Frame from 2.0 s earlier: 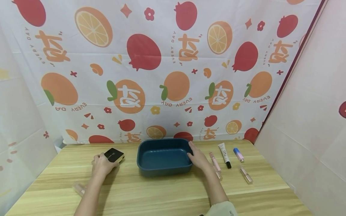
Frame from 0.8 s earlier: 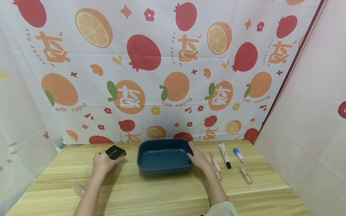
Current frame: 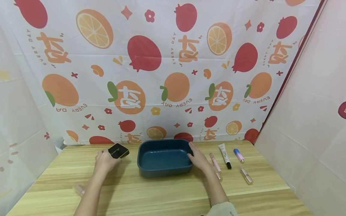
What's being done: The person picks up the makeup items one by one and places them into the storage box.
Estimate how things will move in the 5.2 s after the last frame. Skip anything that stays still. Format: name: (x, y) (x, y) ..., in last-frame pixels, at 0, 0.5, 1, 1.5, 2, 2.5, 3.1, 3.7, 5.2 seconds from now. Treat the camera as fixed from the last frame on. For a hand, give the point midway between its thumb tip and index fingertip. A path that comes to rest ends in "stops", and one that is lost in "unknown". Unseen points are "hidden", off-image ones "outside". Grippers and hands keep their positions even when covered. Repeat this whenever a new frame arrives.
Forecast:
black square compact with gold trim: (118, 151) (121, 150) (125, 148) (128, 149) (132, 148) (135, 147) (138, 146) (143, 146) (154, 148)
left hand: (104, 157) (107, 154) (111, 152) (115, 152) (119, 151) (122, 150) (126, 149) (131, 150) (142, 151)

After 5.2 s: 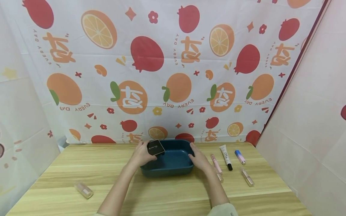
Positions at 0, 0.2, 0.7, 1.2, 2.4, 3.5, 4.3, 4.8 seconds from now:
black square compact with gold trim: (155, 148) (157, 149) (158, 151) (159, 153) (161, 157) stops
left hand: (143, 151) (145, 151) (146, 153) (147, 155) (150, 157) (152, 154) (145, 152) (141, 149)

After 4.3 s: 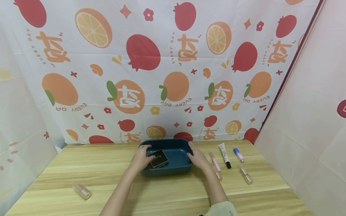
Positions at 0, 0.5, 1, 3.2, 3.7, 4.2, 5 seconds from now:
beige foundation bottle with clear cap: (82, 191) (82, 191) (82, 191) (82, 191) (82, 191) (83, 188) (85, 183)
left hand: (143, 152) (139, 149) (129, 148) (69, 188) unknown

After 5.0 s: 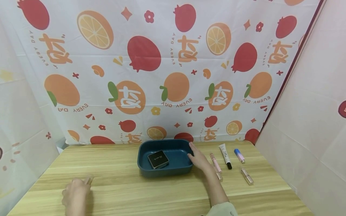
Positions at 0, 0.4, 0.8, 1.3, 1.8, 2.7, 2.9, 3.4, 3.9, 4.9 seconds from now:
beige foundation bottle with clear cap: (86, 182) (87, 179) (94, 173) (101, 168) (105, 165) (114, 161) (116, 161) (123, 160) (128, 158) (143, 156)
left hand: (74, 189) (77, 182) (83, 175) (89, 171) (92, 167) (101, 164) (104, 164) (110, 163) (117, 161) (130, 160)

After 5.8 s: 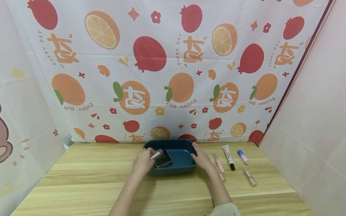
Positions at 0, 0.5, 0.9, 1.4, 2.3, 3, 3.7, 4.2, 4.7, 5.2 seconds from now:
beige foundation bottle with clear cap: (156, 155) (162, 156) (164, 156) (168, 157) (173, 159) (172, 164) stops
left hand: (144, 158) (150, 158) (153, 158) (157, 160) (162, 162) (164, 160) (158, 156) (144, 149) (134, 149) (135, 153)

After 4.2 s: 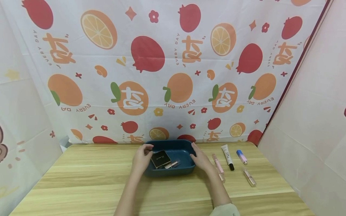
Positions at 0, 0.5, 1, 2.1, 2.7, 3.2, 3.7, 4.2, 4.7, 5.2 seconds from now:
left hand: (143, 150) (132, 150) (133, 154) (134, 153) unknown

